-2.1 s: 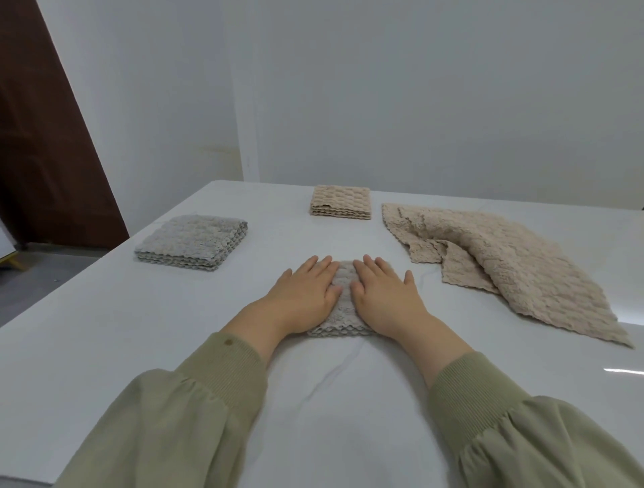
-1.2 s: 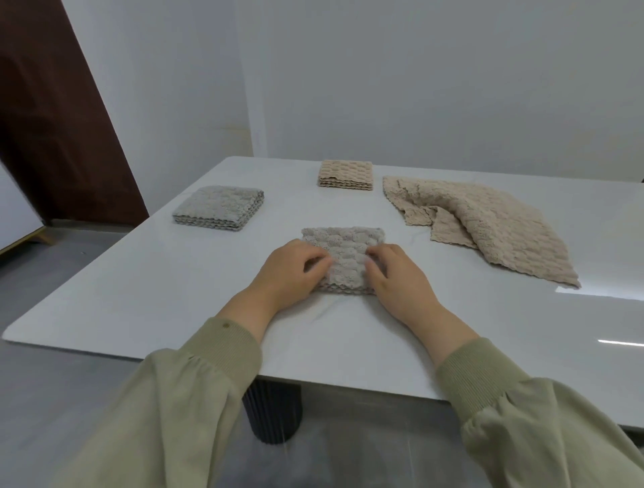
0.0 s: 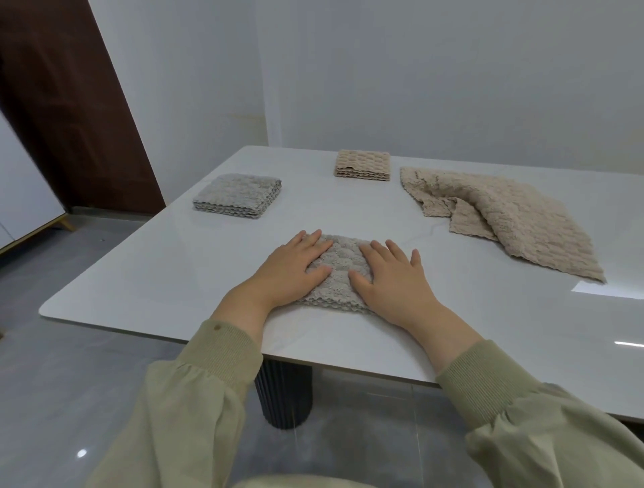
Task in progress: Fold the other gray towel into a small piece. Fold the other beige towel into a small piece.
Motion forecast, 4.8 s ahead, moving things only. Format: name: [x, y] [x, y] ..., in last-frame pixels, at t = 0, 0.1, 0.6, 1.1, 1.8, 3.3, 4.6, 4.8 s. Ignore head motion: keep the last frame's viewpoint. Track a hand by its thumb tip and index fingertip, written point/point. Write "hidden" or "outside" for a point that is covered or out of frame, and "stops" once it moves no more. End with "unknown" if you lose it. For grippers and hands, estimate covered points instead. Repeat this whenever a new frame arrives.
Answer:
beige textured towel: [558, 241] [558, 241] [558, 241] [558, 241] [604, 239] [627, 236] [593, 238] [572, 238]
beige textured towel: [481, 204] [481, 204] [481, 204] [494, 196] [547, 211] [555, 218] [480, 205] [486, 213]
left hand: [331, 264]/[333, 235] [331, 263]/[332, 235] [437, 228]/[429, 192] [490, 229]/[478, 198] [541, 242]/[525, 234] [523, 234]/[512, 210] [483, 223]/[476, 203] [550, 219]/[533, 205]
right hand: [353, 268]/[362, 238] [352, 266]/[361, 240] [477, 221]/[487, 197] [504, 226]/[515, 204] [561, 246]/[557, 221] [610, 253]/[600, 250] [596, 245]/[590, 226] [591, 253]/[583, 214]

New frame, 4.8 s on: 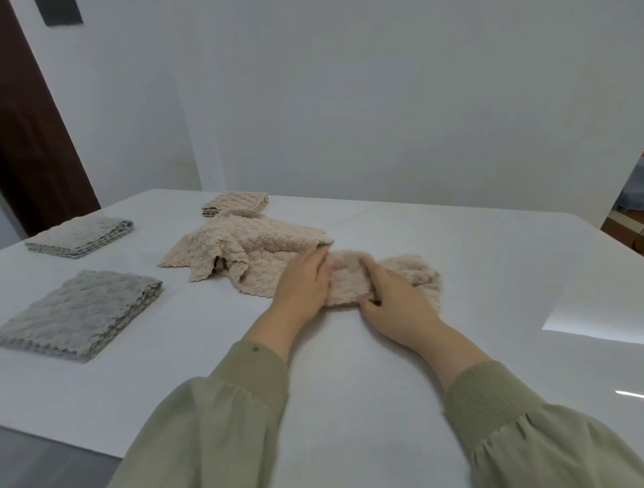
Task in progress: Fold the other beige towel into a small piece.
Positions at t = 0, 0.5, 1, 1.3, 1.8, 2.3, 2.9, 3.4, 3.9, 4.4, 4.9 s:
beige textured towel: [372, 277] [371, 289] [368, 279] [375, 310] [359, 323] [361, 316] [368, 279] [374, 279] [376, 276] [371, 275] [368, 281]
left hand: [328, 258]/[327, 243] [322, 290]/[347, 282] [329, 277]/[337, 268] [342, 255]/[353, 295] [329, 293]/[318, 289] [318, 264]/[323, 264] [341, 272]/[337, 250] [365, 302]/[340, 302] [342, 293]/[340, 297] [309, 280]/[326, 274] [339, 279]/[339, 282]
right hand: [360, 293]/[361, 252] [395, 292]/[390, 270] [397, 280]/[397, 276] [420, 253]/[401, 255] [413, 289]/[415, 300] [427, 289]/[423, 290] [387, 268]/[401, 240] [374, 293]/[383, 276] [375, 315]/[377, 278] [431, 290]/[417, 283] [408, 296]/[393, 282]

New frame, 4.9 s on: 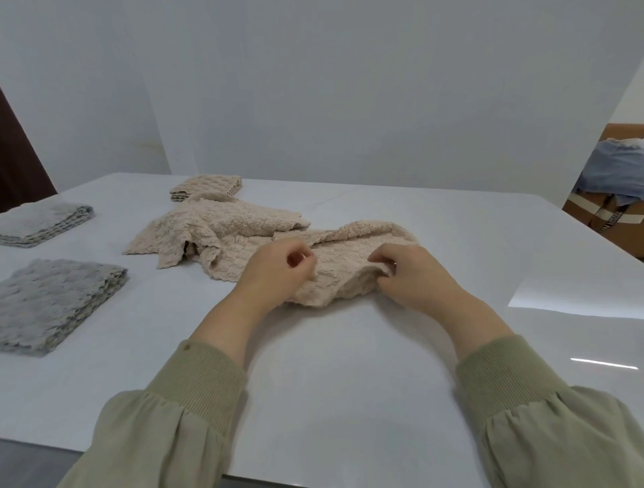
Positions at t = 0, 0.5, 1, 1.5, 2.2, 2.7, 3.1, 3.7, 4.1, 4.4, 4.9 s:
beige textured towel: [344, 261] [346, 257] [347, 262] [347, 288] [348, 317] [347, 308] [349, 310] [346, 316] [348, 318] [349, 312] [352, 312]
left hand: [314, 259]/[315, 263] [287, 266]/[308, 258] [273, 277]/[304, 274] [276, 246]/[293, 254] [318, 278]/[315, 262] [305, 252]/[312, 232] [319, 263]/[319, 272] [296, 246]/[304, 235] [297, 253]/[301, 215] [283, 241]/[287, 240] [278, 241]/[277, 244]
right hand: [383, 274]/[368, 261] [392, 266]/[386, 270] [403, 274]/[386, 275] [381, 235]/[379, 244] [346, 288]/[355, 260] [346, 283]/[358, 256] [385, 270]/[398, 269] [391, 248]/[383, 246] [392, 244]/[374, 242] [405, 231]/[407, 237] [415, 232]/[420, 240]

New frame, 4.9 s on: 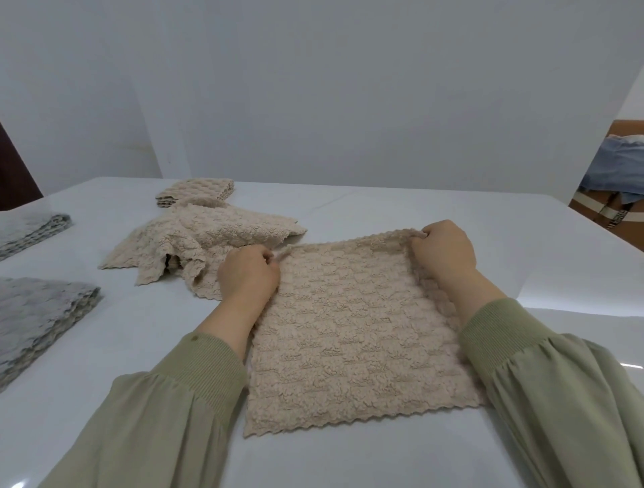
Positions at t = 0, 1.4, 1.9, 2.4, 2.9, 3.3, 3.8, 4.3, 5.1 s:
beige textured towel: [354, 330] [355, 298] [354, 292] [354, 292] [355, 293] [355, 293] [346, 302] [354, 300] [374, 296]
left hand: [271, 252]/[270, 255] [278, 304]/[286, 308] [269, 292]/[279, 293] [268, 301]/[282, 302] [266, 313]/[282, 310] [286, 288]/[288, 281] [305, 277]/[308, 264] [307, 300]/[302, 270] [369, 292]/[361, 261]
right hand: [423, 239]/[429, 250] [457, 293]/[440, 280] [467, 280]/[447, 267] [465, 277]/[445, 267] [467, 285]/[449, 275] [432, 278]/[433, 247] [356, 269]/[352, 246] [394, 270]/[402, 251] [430, 263]/[420, 243]

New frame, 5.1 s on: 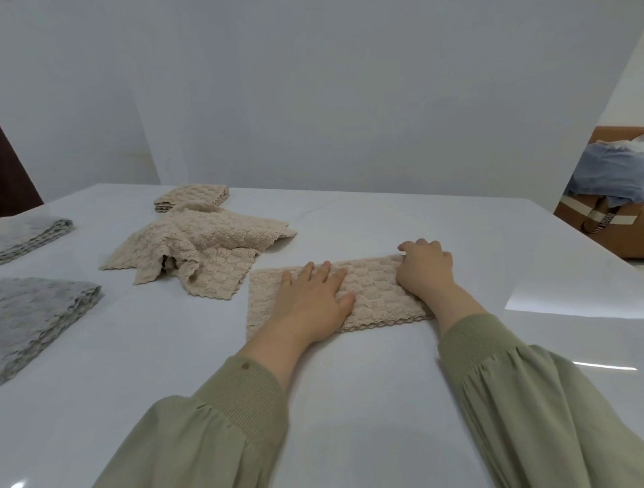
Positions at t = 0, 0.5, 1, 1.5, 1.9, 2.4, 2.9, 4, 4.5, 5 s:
beige textured towel: [357, 294] [357, 291] [359, 288] [313, 268] [326, 273] [347, 337] [349, 346] stops
left hand: [351, 289]/[344, 261] [346, 284]/[324, 241] [349, 264]/[348, 270] [282, 232]/[274, 255] [309, 234]/[306, 247] [304, 265]/[299, 278] [341, 295]/[331, 267] [302, 268]/[283, 250] [300, 261]/[287, 237] [302, 258]/[282, 234]
right hand: [410, 262]/[402, 244] [389, 245]/[379, 241] [358, 236]/[343, 223] [341, 224]/[318, 252] [349, 252]/[338, 252] [367, 260]/[368, 256] [360, 266]/[367, 256] [367, 262]/[370, 273] [349, 260]/[339, 238] [355, 263]/[350, 254]

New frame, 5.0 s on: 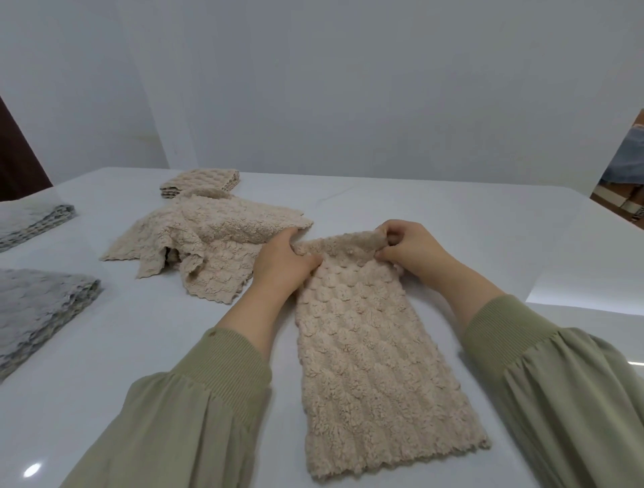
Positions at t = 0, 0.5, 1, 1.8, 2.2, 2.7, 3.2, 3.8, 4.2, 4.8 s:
beige textured towel: [370, 352] [364, 335] [357, 297] [353, 305] [354, 308] [350, 311] [342, 309] [343, 312] [341, 312] [391, 244]
left hand: [321, 252]/[299, 224] [306, 229]/[308, 233] [302, 250]/[311, 246] [317, 321]/[318, 302] [322, 336]/[327, 311] [328, 349]/[331, 328] [310, 252]/[299, 254] [325, 294]/[321, 263] [313, 293]/[312, 262] [338, 261]/[328, 236]
right hand: [381, 258]/[375, 249] [380, 227]/[387, 238] [399, 254]/[381, 246] [409, 308]/[395, 298] [413, 308]/[391, 302] [394, 260]/[387, 235] [337, 293]/[340, 261] [359, 289]/[356, 262] [330, 339]/[332, 268] [374, 262]/[393, 227]

